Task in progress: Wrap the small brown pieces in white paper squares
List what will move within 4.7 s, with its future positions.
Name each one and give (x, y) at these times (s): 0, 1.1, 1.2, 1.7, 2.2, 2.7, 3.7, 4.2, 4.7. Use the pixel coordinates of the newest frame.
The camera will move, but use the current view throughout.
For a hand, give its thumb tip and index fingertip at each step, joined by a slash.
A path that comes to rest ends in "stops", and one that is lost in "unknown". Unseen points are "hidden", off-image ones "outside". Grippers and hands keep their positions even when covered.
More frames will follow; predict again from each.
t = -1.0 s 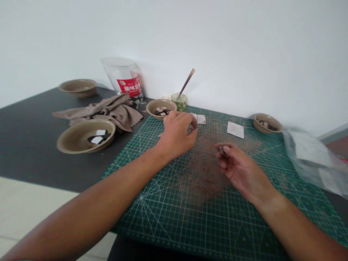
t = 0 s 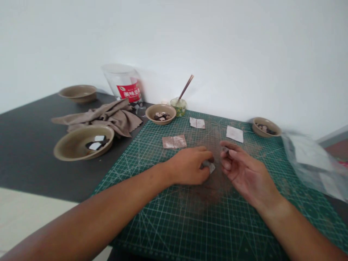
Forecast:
creased white paper square: (209, 167) (208, 178) (208, 177) (210, 174) stops
small brown piece: (226, 151) (217, 160) (218, 161) (213, 164) (209, 172) (209, 172) (212, 170) (207, 175) (213, 166)
left hand: (207, 168)/(212, 166) (201, 177)/(206, 167) (201, 177)/(205, 166) (205, 180)/(204, 165) (204, 180)/(204, 167) (205, 180)/(202, 169) (205, 184)/(202, 168) stops
right hand: (230, 150)/(224, 145) (220, 159)/(213, 155) (220, 160)/(213, 156) (213, 166)/(206, 159) (211, 177)/(203, 172) (212, 177)/(206, 180) (215, 174)/(210, 177) (214, 178)/(211, 182) (217, 173)/(213, 176)

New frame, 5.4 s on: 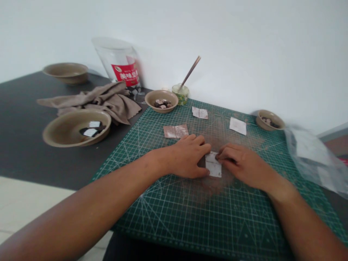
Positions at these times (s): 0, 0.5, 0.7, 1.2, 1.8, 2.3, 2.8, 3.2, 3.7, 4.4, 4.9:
small brown piece: (218, 157) (214, 169) (218, 157) (215, 160) (214, 166) (211, 162) (217, 159) (217, 160) (213, 168) (216, 161) (210, 167)
right hand: (220, 164)/(217, 168) (219, 168)/(216, 172) (220, 164)/(217, 166) (219, 164)/(215, 166) (216, 168)/(214, 171) (217, 166)/(214, 168) (219, 164)/(215, 165) (220, 165)/(217, 167) (218, 168)/(215, 171) (221, 165)/(216, 167) (215, 169)/(211, 172)

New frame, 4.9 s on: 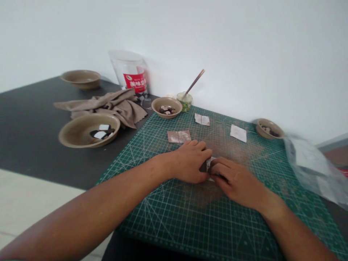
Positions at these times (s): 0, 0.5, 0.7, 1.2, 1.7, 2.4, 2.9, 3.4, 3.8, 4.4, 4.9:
small brown piece: (210, 171) (214, 161) (219, 170) (214, 172) (213, 164) (218, 173) (211, 170) (215, 162) (216, 161) (212, 167) (219, 160)
right hand: (215, 174)/(211, 176) (218, 167)/(216, 170) (221, 172)/(220, 176) (219, 173)/(217, 178) (218, 170)/(216, 173) (220, 173)/(219, 178) (218, 172)/(216, 176) (220, 168)/(216, 171) (219, 168)/(216, 171) (219, 169)/(216, 173) (220, 168)/(219, 171)

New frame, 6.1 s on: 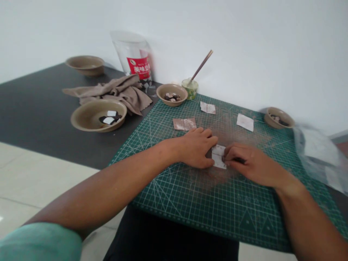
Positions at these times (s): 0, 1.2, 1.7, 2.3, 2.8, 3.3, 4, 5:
small brown piece: (224, 159) (219, 162) (218, 147) (219, 159) (221, 146) (224, 148) (220, 147) (218, 146)
right hand: (225, 160)/(224, 163) (223, 160)/(222, 163) (223, 153)/(223, 155) (223, 158)/(222, 162) (225, 152)/(222, 154) stops

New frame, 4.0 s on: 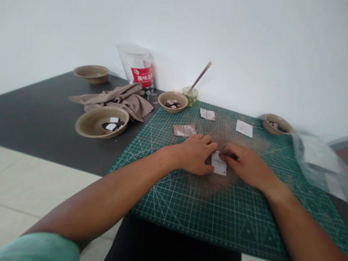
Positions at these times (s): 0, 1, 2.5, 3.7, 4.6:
small brown piece: (221, 154) (219, 154) (221, 156) (225, 159) (217, 161)

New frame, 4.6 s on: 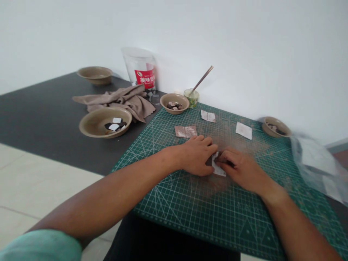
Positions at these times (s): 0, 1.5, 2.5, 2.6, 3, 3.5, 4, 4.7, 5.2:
small brown piece: (216, 161) (219, 169) (217, 157) (221, 156) (222, 158) (221, 167) (215, 161) (221, 170) (215, 160)
right hand: (222, 163)/(222, 167) (223, 169)/(223, 174) (221, 161)/(220, 163) (223, 161)/(222, 164) (224, 163)/(222, 166) (222, 166)/(221, 170) (220, 165)/(220, 169) (223, 170)/(222, 175) (220, 164)/(219, 167)

